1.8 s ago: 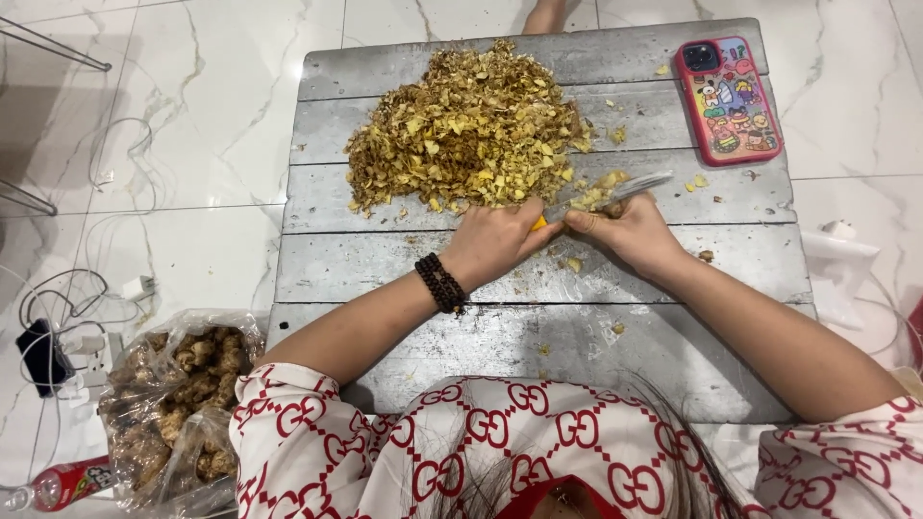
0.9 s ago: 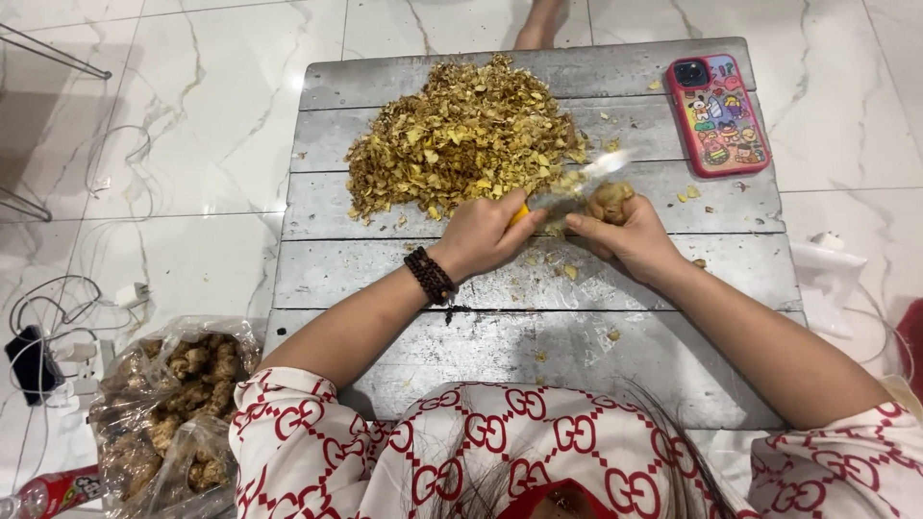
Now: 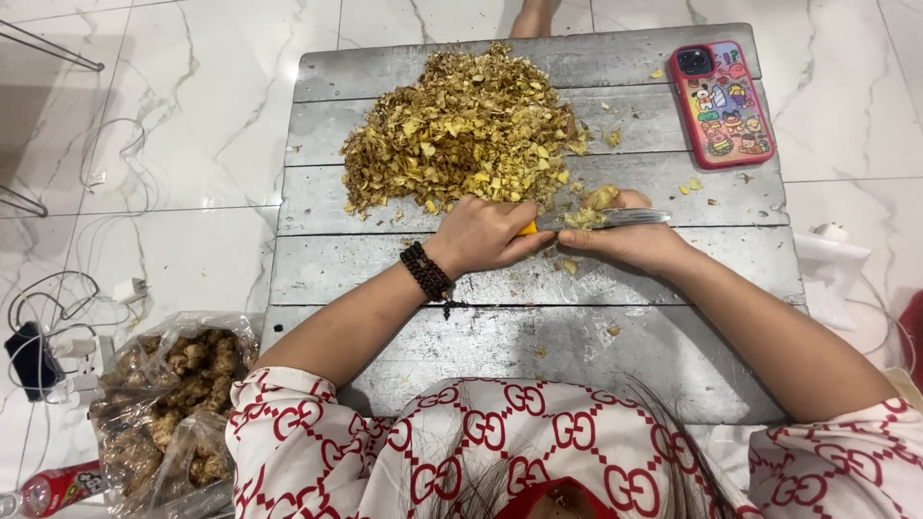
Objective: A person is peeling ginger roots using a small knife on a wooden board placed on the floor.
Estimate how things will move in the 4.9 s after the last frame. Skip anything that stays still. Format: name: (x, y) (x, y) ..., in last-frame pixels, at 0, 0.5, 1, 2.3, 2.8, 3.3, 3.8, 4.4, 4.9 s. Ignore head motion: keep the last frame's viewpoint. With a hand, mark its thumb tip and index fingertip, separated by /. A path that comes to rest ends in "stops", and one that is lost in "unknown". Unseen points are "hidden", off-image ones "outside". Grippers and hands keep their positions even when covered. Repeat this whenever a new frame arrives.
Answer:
small knife with yellow handle: (580, 221) (574, 208) (572, 203) (577, 187) (586, 193) (590, 188) (588, 186) (579, 187) (561, 192)
partly peeled ginger root: (594, 209) (599, 215) (598, 214) (576, 210) stops
left hand: (546, 234)/(524, 226) (544, 224)/(526, 226) (543, 221)/(526, 224) (533, 207)/(532, 202) (539, 211)/(546, 195) (538, 207)/(548, 187) (536, 204)/(546, 187) (527, 201)/(532, 182) (514, 196)/(516, 176)
right hand: (550, 247)/(573, 226) (565, 251)/(574, 226) (560, 237)/(597, 257) (570, 228)/(562, 218) (570, 228)/(565, 209) (575, 222)/(576, 214) (577, 218)/(577, 214) (579, 214)/(580, 206) (574, 214)/(572, 202)

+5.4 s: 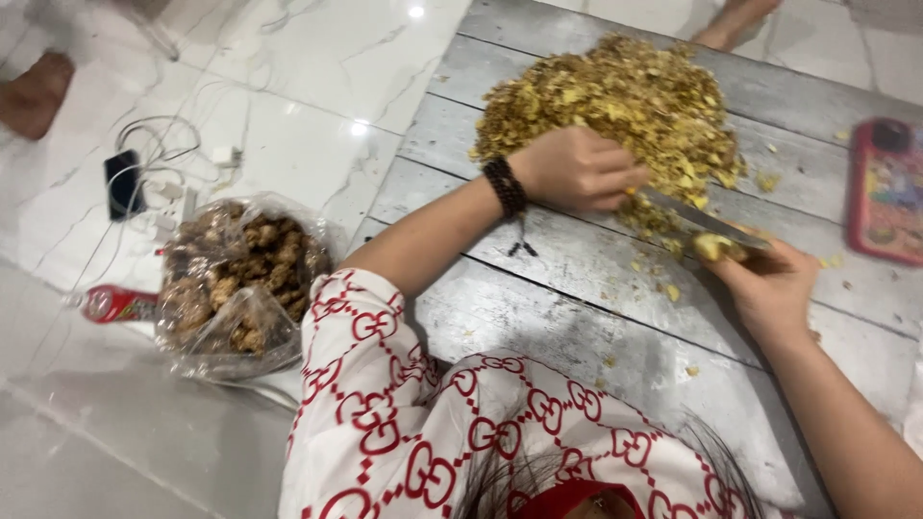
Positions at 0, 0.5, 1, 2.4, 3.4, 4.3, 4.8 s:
small knife with yellow handle: (675, 208) (675, 219) (657, 225) (678, 227) (693, 212) (709, 247) (698, 194)
partly peeled ginger root: (717, 248) (713, 263) (725, 250) (735, 255) (721, 258) (720, 258) (740, 250)
left hand: (629, 181)/(640, 174) (629, 193)/(647, 174) (620, 199)/(619, 185) (638, 219)/(633, 203) (655, 209)/(645, 199) (666, 244)/(654, 239) (650, 210)/(631, 214)
right hand: (709, 257)/(718, 236) (712, 260)/(716, 238) (723, 257)/(733, 229) (740, 255)/(744, 228) (728, 258)/(737, 228) (737, 244)/(722, 236) (772, 241)/(742, 234)

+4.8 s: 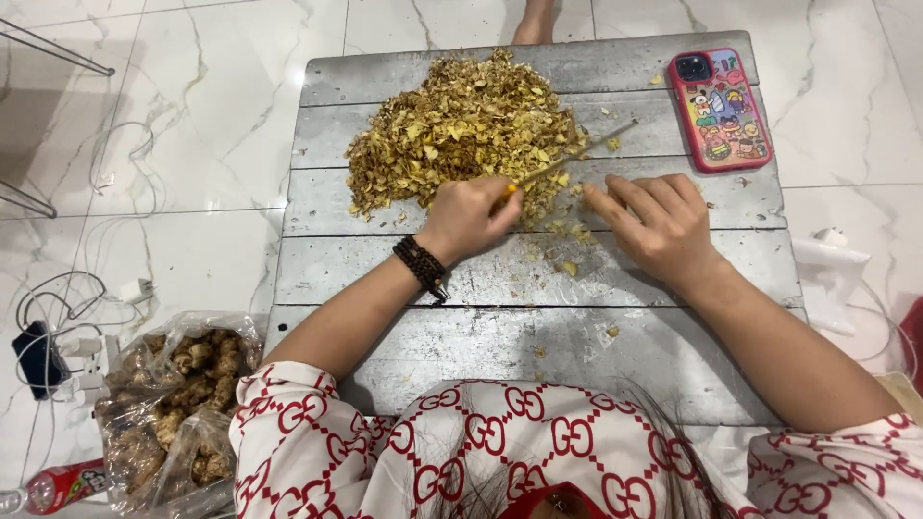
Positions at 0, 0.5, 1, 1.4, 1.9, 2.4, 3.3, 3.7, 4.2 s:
small knife with yellow handle: (551, 167) (550, 167) (579, 189) (608, 206) (598, 224) (602, 228) (603, 225) (600, 210) (598, 219)
partly peeled ginger root: (596, 205) (591, 205) (604, 203) (599, 203) (603, 211) (606, 212) (605, 235) (603, 226) (603, 235)
left hand: (517, 196)/(507, 204) (520, 189)/(515, 204) (556, 216)/(550, 226) (557, 218)/(567, 210) (560, 232)/(559, 223) (561, 241)/(548, 226) (561, 241)/(539, 230) (560, 239)/(539, 238) (544, 229)/(535, 222)
right hand: (616, 188)/(590, 191) (608, 198)/(591, 185) (590, 219)/(585, 232) (588, 219)/(574, 236) (586, 228)/(579, 207) (593, 234)/(581, 207) (576, 248)/(597, 264) (566, 227)/(616, 265) (576, 257)/(588, 260)

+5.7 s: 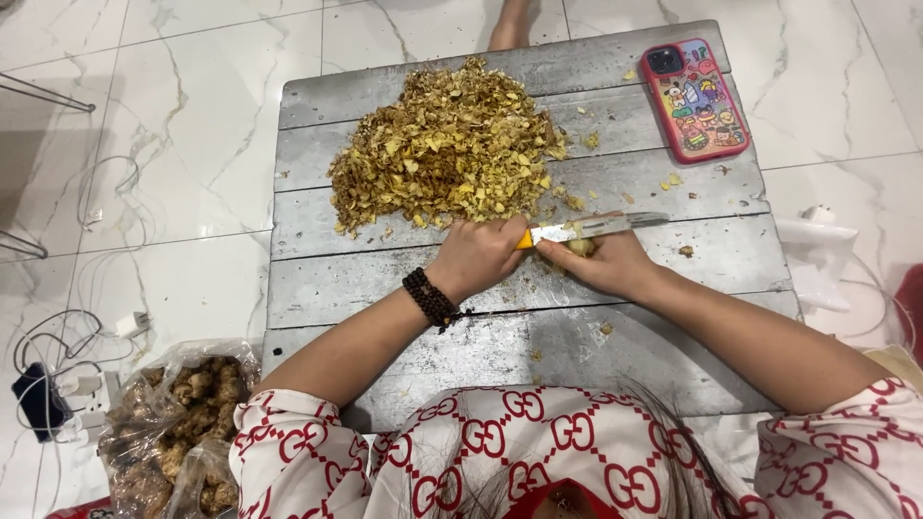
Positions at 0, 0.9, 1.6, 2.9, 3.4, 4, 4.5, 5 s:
small knife with yellow handle: (577, 229) (570, 256) (569, 238) (571, 211) (572, 219) stops
partly peeled ginger root: (580, 245) (582, 239) (571, 232) (579, 226) stops
left hand: (523, 241)/(517, 232) (523, 251)/(525, 241) (518, 242)/(514, 232) (520, 234)/(514, 236) (543, 253)/(517, 247) (540, 247)/(519, 247) (543, 250)/(525, 253) (543, 248)/(526, 256)
right hand: (540, 252)/(573, 269) (554, 267)/(564, 249) (550, 262)/(550, 232) (551, 230)/(584, 253) (558, 234)/(550, 208) (551, 244)/(552, 256) (554, 247)/(553, 247) (556, 235)/(546, 210)

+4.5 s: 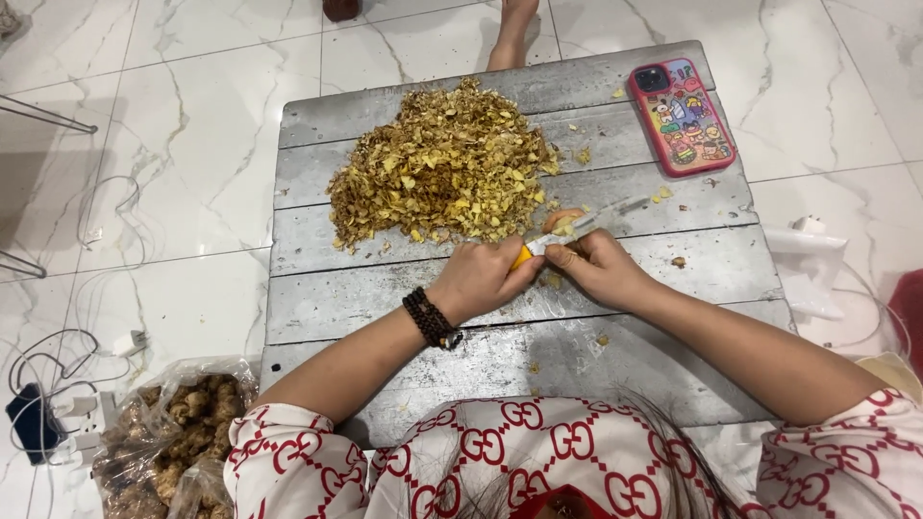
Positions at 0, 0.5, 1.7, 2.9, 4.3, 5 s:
small knife with yellow handle: (565, 234) (561, 235) (563, 231) (563, 238) (564, 225) (569, 252)
right hand: (547, 257)/(547, 256) (549, 245)/(539, 220) (552, 265)/(552, 256) (543, 255)/(550, 208) (545, 242)/(560, 243) (537, 268)/(558, 233)

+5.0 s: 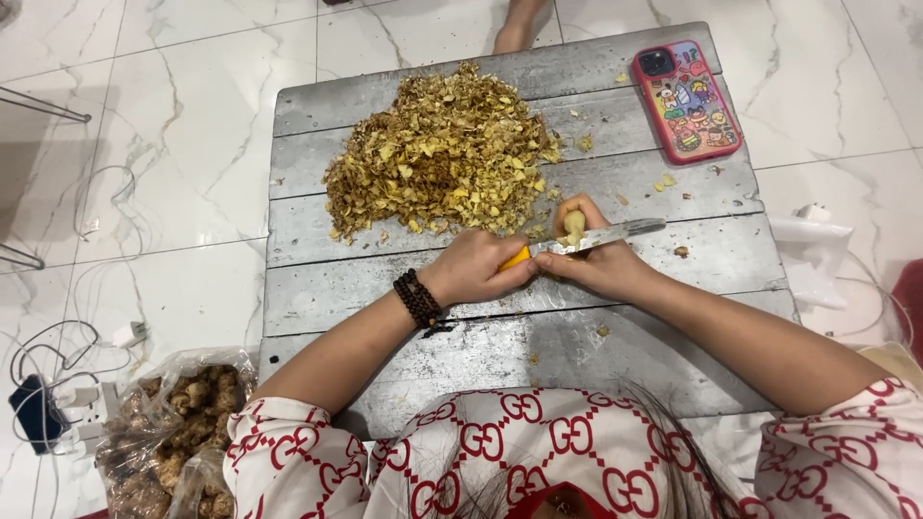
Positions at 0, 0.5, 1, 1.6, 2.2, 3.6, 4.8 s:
small knife with yellow handle: (570, 244) (564, 221) (568, 242) (567, 242) (565, 234) (566, 222) (564, 223)
right hand: (537, 259)/(558, 224) (538, 246)/(572, 266) (537, 258)/(551, 231) (537, 259)/(556, 228) (536, 256)/(554, 235) (544, 245)/(553, 243) (546, 243)/(552, 237)

